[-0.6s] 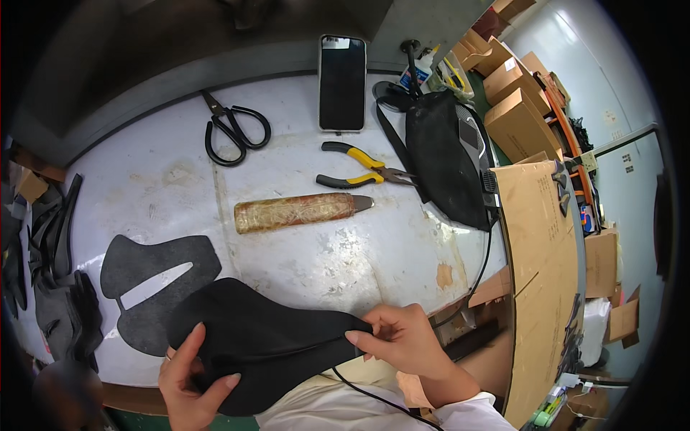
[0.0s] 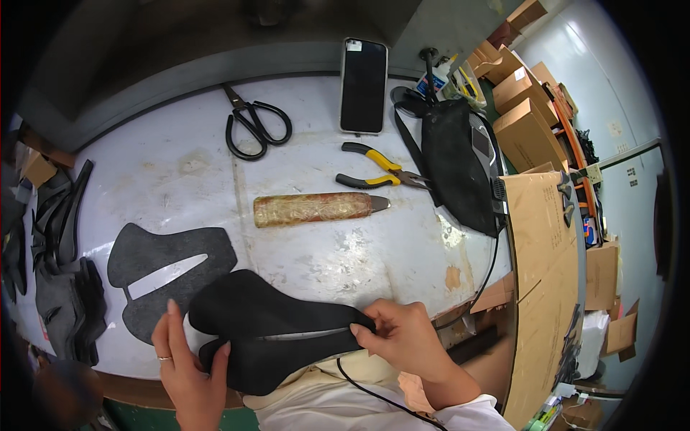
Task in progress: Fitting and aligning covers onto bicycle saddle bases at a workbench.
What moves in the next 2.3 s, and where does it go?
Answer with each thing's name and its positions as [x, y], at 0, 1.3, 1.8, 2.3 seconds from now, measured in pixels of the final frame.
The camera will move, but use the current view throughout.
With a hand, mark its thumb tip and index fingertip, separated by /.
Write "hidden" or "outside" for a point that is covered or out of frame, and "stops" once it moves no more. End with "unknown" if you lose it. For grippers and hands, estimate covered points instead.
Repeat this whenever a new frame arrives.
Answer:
black saddle cover: [270, 329] [340, 374] [404, 378] [415, 329]
black bicycle saddle base: [264, 337] [242, 388] [320, 375] [351, 382]
left hand: [229, 360]/[182, 311] [285, 416]/[289, 414] [260, 389]/[267, 381] [301, 388]/[311, 382]
right hand: [357, 329]/[369, 327] [381, 395]/[395, 365] [385, 353]/[378, 309] [387, 391]/[370, 379]

